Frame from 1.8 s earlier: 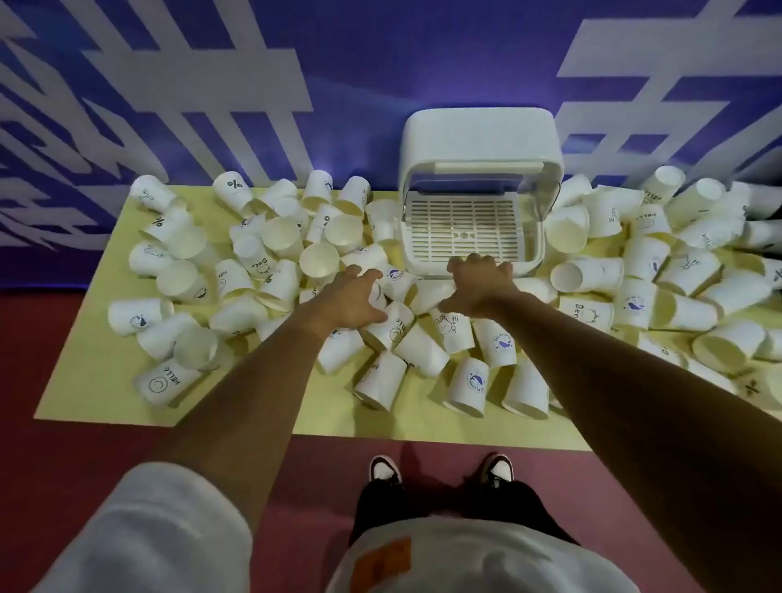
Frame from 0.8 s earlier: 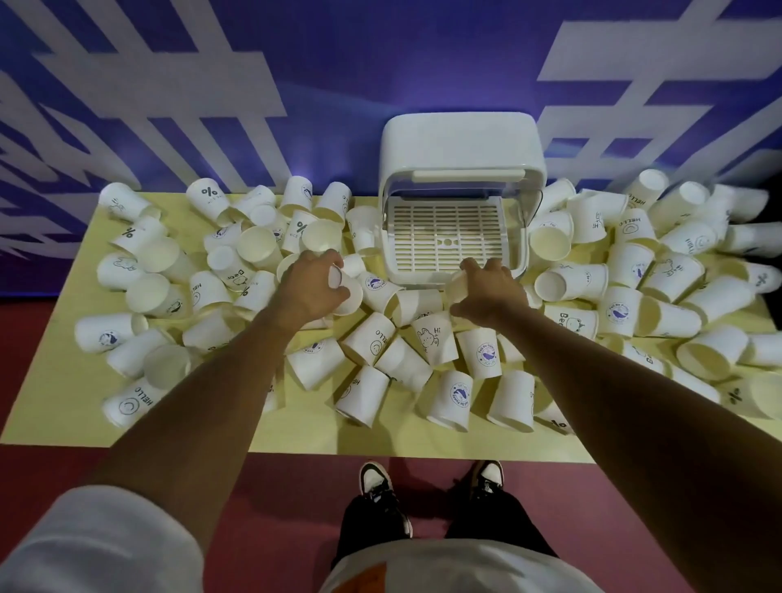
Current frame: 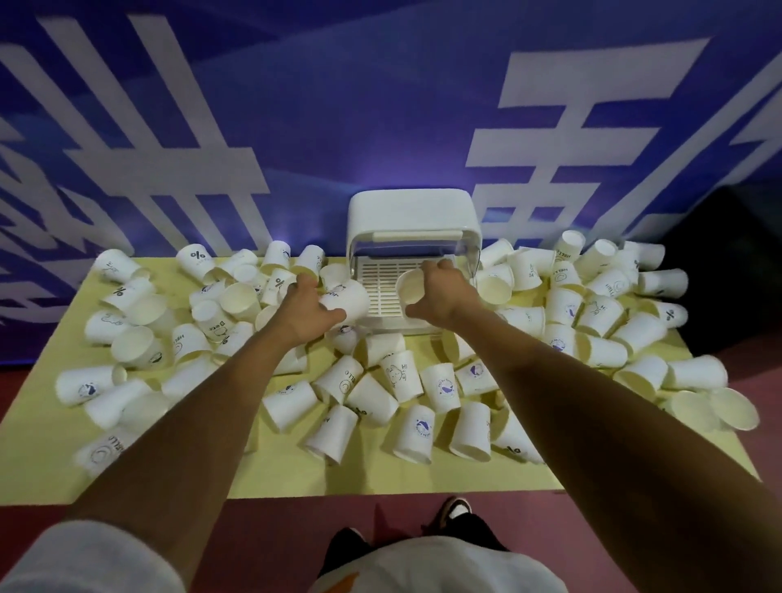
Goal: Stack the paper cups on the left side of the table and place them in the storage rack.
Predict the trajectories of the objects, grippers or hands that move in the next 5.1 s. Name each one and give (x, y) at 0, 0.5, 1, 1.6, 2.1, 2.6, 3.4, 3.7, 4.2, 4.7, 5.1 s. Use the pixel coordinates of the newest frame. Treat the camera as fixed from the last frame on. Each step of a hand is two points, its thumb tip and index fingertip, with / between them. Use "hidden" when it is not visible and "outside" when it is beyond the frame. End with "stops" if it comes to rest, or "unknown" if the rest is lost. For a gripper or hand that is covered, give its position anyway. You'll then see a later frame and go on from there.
white paper cup with dark mark: (413, 287) (425, 272) (376, 284) (371, 299) stops
white paper cup with Deer print: (345, 301) (355, 286) (327, 299) (316, 309) (343, 291) (380, 277) (380, 297) stops
left hand: (342, 313)/(315, 284) (362, 298)/(332, 281) (333, 322)/(314, 295) (319, 330)/(304, 302) (350, 314)/(332, 295) (345, 325)/(330, 300) (285, 343)/(267, 323) (230, 365)/(207, 346) (164, 413)/(126, 396) (167, 418)/(136, 396) (166, 412)/(137, 394)
right hand: (405, 312)/(420, 267) (421, 295)/(428, 252) (375, 304)/(385, 272) (363, 319)/(379, 286) (342, 288)/(355, 267) (370, 291)/(385, 257) (311, 312)/(316, 284) (262, 336)/(263, 306) (195, 385)/(192, 354) (204, 386)/(195, 363) (204, 381)/(197, 356)

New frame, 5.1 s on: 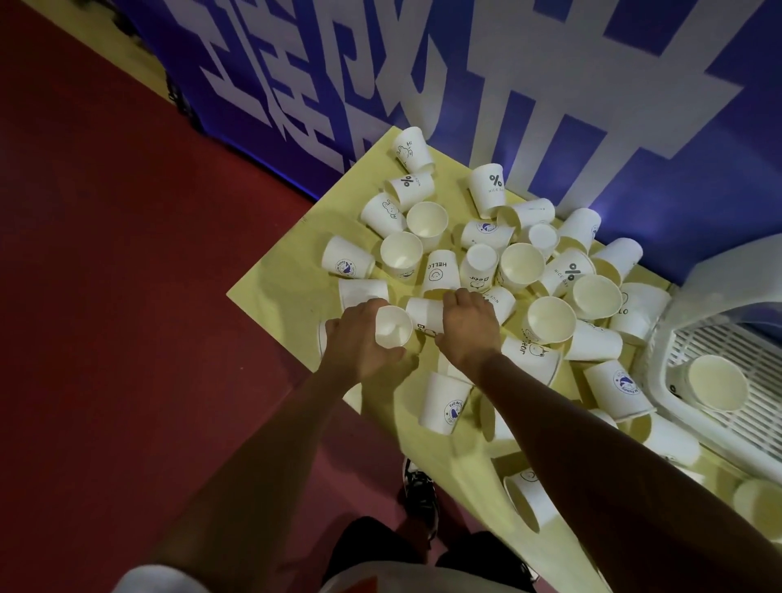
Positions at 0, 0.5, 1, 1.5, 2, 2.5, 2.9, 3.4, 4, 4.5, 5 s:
white paper cup: (391, 328) (398, 312) (523, 311) (661, 338) (643, 338) (671, 350) (720, 367) (758, 367) (721, 375) (723, 382) (723, 382)
white paper cup with small print: (426, 314) (442, 291) (604, 312) outside (746, 386) (741, 397) hidden hidden hidden hidden hidden
left hand: (406, 349)/(388, 311) (416, 337)/(390, 287) (547, 347)/(526, 285) (696, 387)/(677, 315) (675, 382)/(662, 314) (720, 390)/(692, 321) (780, 421)/(756, 348) (703, 398)/(673, 340) (659, 389)/(633, 335) (523, 352)/(495, 307) (377, 343)/(347, 310)
right hand: (443, 333)/(448, 301) (445, 318)/(468, 284) (596, 340)/(637, 303) (767, 407)/outside (714, 397)/(774, 363) (700, 413)/(743, 363) (728, 412)/(772, 369) (751, 394)/outside (716, 392)/(774, 368) (567, 347)/(593, 310) (419, 324)/(429, 285)

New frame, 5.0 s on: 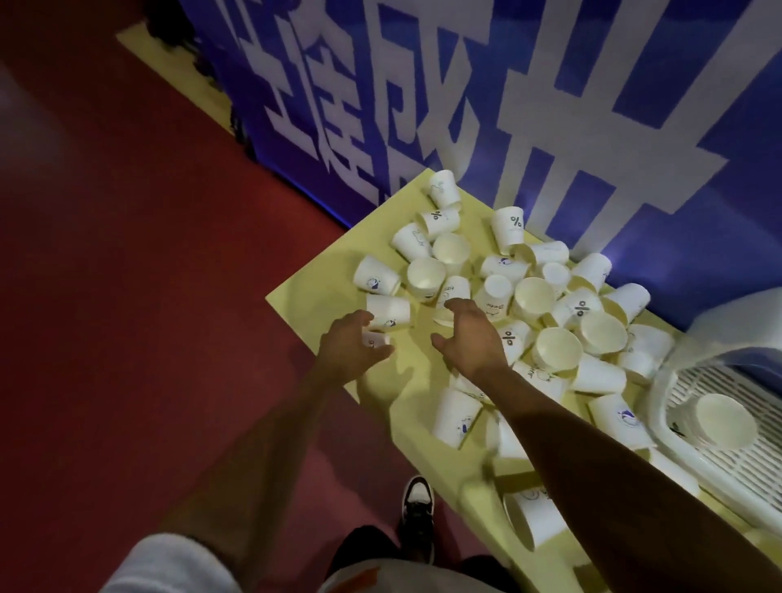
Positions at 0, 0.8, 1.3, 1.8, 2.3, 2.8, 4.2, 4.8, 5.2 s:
white HELLO smiley paper cup: (373, 340) (369, 348) (381, 348) (458, 337) (609, 369) (625, 385) (707, 406) (772, 423) (727, 412)
white paper cup with dark drawing: (389, 312) (380, 311) (405, 314) (513, 334) (717, 408) (777, 422) hidden hidden hidden
left hand: (397, 349)/(373, 318) (368, 356)/(360, 324) (382, 360)/(372, 320) (463, 357)/(451, 318) (624, 397)/(602, 349) (646, 401)/(637, 361) (746, 407)/(688, 383) (676, 397)/(652, 387) (648, 395)/(619, 384)
right hand: (435, 336)/(448, 304) (387, 324)/(387, 296) (407, 331)/(423, 306) (509, 352)/(536, 327) (683, 433)/(733, 410) (733, 426)/outside (725, 422)/(778, 416) (746, 435)/outside (722, 435)/(778, 407)

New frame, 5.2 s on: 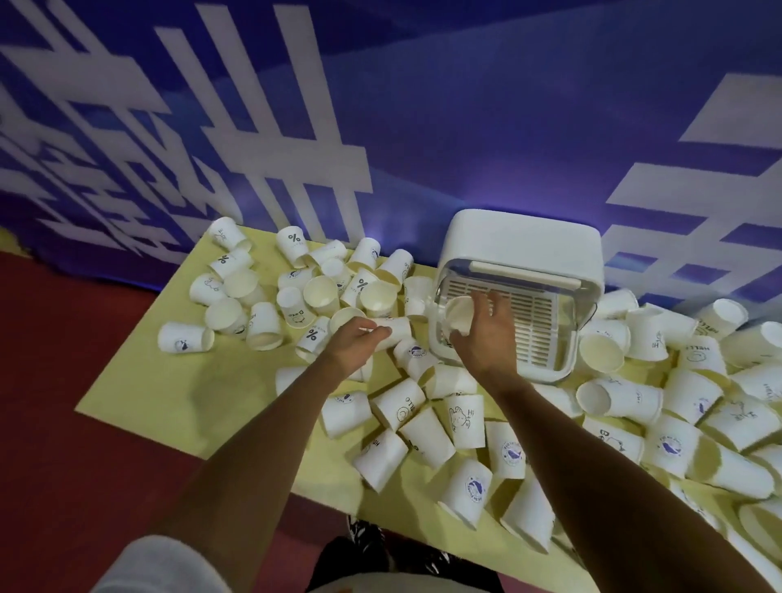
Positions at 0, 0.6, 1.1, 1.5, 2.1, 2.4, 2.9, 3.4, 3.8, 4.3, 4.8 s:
white paper cup with blue logo: (186, 337) (186, 337) (186, 337) (191, 336) (205, 342) (205, 330) (280, 289) (399, 297) (405, 319) (425, 306) (465, 300)
white paper cup: (227, 317) (227, 317) (227, 317) (227, 317) (219, 315) (223, 303) (323, 280) (466, 288) (467, 305) hidden hidden
left hand: (391, 329)/(380, 331) (326, 325)/(317, 326) (203, 346)/(194, 338) (174, 349)/(171, 319) (189, 354)/(190, 329) (200, 344)/(183, 324) (285, 303)/(262, 290) (407, 299)/(384, 276) (415, 311)/(390, 298) (412, 296)/(415, 301) (424, 301)/(426, 307)
right hand: (453, 333)/(473, 296) (362, 329)/(372, 296) (244, 337)/(257, 304) (215, 339)/(243, 303) (199, 326)/(229, 300) (206, 316)/(234, 287) (307, 292)/(336, 267) (450, 302)/(483, 276) (454, 320)/(485, 296) (427, 316)/(456, 296) (450, 297)/(491, 282)

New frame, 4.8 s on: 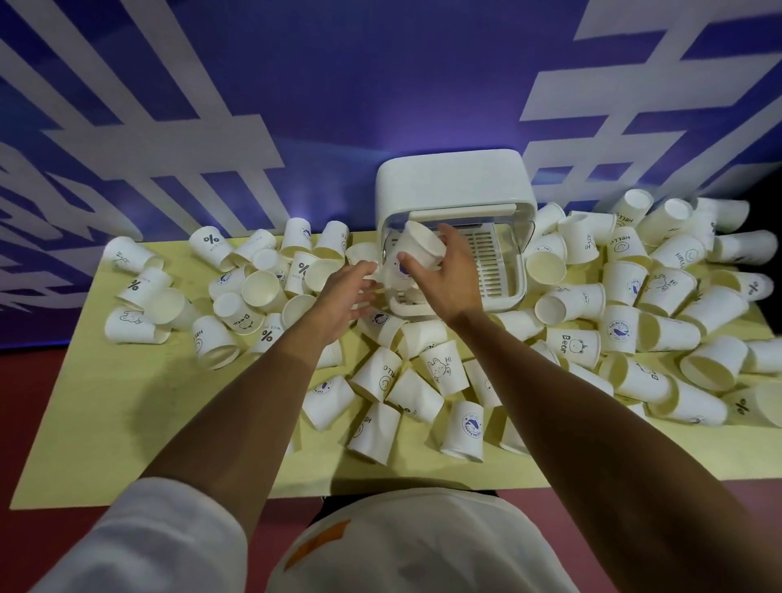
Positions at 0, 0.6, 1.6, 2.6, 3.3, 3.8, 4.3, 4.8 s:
white paper cup with blue logo: (414, 253) (420, 270) (426, 270) (426, 270) (426, 270) (426, 270) hidden hidden
white paper cup with rabbit drawing: (136, 326) (136, 326) (136, 326) (135, 326) (128, 320) (272, 273) (368, 279) (367, 282)
white paper cup: (171, 308) (171, 308) (171, 308) (163, 308) (162, 279) (328, 236) (426, 252) (410, 268)
left hand: (374, 266)/(378, 272) (368, 288)/(363, 291) (245, 316)/(241, 320) (141, 315)/(128, 346) (132, 316)/(119, 336) (278, 277)/(271, 275) (375, 291)/(355, 270) (374, 295)/(356, 277)
right hand: (400, 255)/(435, 228) (409, 293)/(437, 252) (283, 331)/(286, 293) (159, 327)/(169, 283) (159, 299)/(168, 253) (318, 258)/(340, 213) (411, 271)/(440, 232) (388, 269)/(406, 249)

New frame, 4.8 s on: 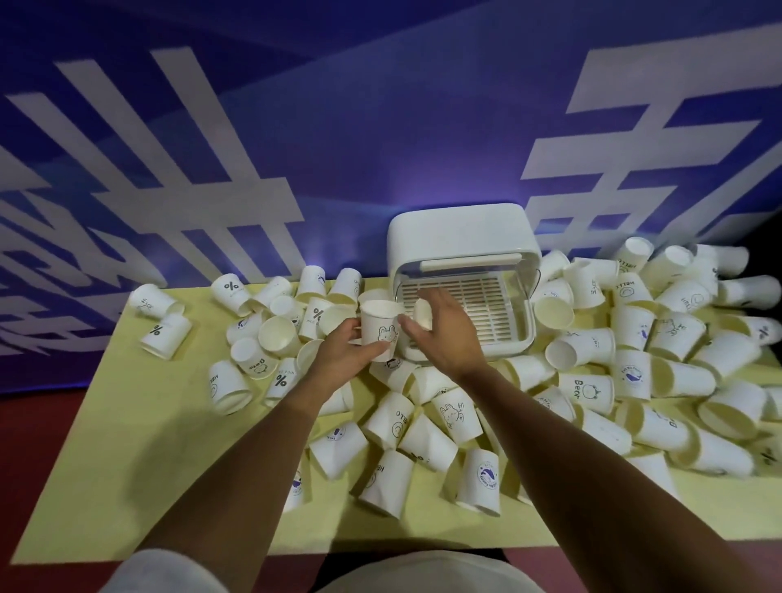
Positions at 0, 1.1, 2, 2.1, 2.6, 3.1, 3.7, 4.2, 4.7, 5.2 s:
white paper cup with rabbit drawing: (380, 328) (432, 311) stops
white paper cup with percent sign: (165, 335) (165, 335) (165, 335) (165, 335) (165, 335) (165, 335) (164, 334) (169, 341) (182, 318) (289, 314)
white paper cup with Hi cartoon: (154, 302) (154, 302) (154, 302) (154, 302) (154, 302) (154, 302) (154, 302) (151, 304) (160, 267) (314, 274)
left hand: (388, 341)/(370, 322) (390, 355)/(376, 339) (394, 358)/(380, 343) (394, 357)/(378, 342) (315, 370)/(298, 358) (184, 369)/(171, 364) (170, 350)/(138, 334) (172, 354)/(149, 341) (183, 334)/(159, 323) (297, 329)/(270, 308)
right hand: (402, 316)/(418, 297) (420, 333)/(446, 296) (422, 327)/(445, 298) (423, 327)/(438, 299) (335, 342)/(345, 313) (217, 350)/(228, 322) (162, 316)/(178, 295) (151, 316)/(173, 296) (160, 284)/(184, 263) (306, 301)/(334, 264)

